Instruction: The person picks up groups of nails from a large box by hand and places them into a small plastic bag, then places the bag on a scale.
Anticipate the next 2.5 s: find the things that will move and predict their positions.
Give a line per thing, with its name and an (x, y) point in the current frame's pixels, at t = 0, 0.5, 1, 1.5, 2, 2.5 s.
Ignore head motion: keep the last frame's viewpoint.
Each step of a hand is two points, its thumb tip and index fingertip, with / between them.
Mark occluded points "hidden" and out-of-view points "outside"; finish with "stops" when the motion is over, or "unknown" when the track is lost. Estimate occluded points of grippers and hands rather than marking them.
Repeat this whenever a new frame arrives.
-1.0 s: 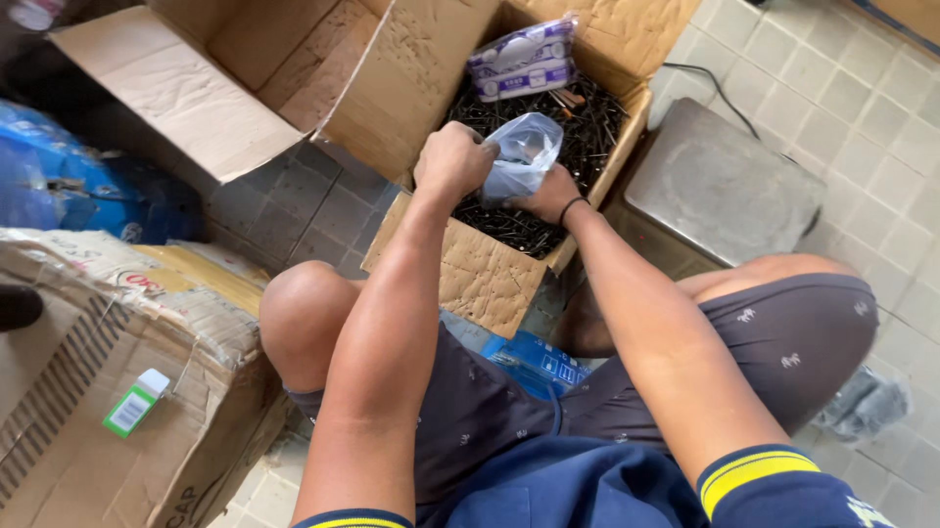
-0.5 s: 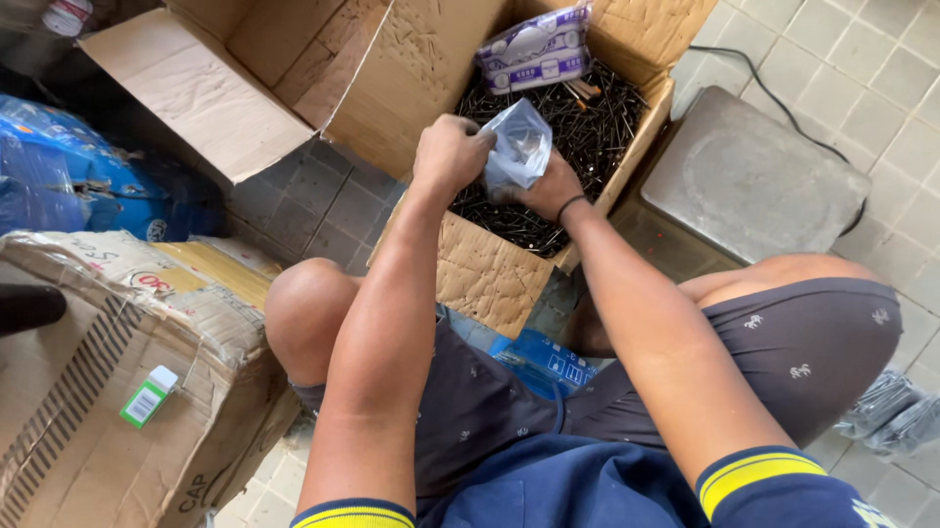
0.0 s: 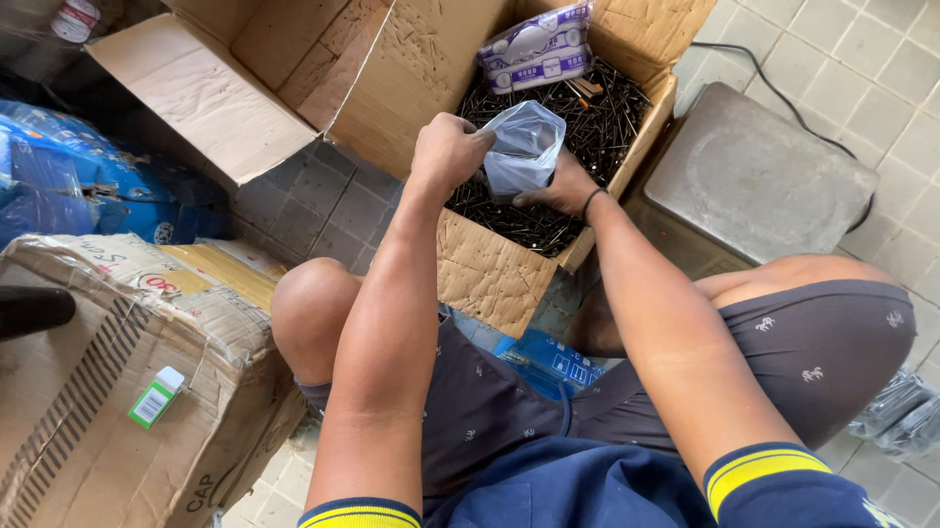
left hand: (495, 137)/(491, 157) (492, 129)/(487, 152) (472, 157)/(479, 159) (488, 136)/(462, 131) (550, 220)/(513, 128) (520, 185)/(504, 147)
right hand: (493, 210)/(515, 131) (509, 142)/(517, 131) (583, 96)/(573, 82) (495, 186)/(512, 162) (522, 138)/(526, 147) (509, 220)/(531, 144)

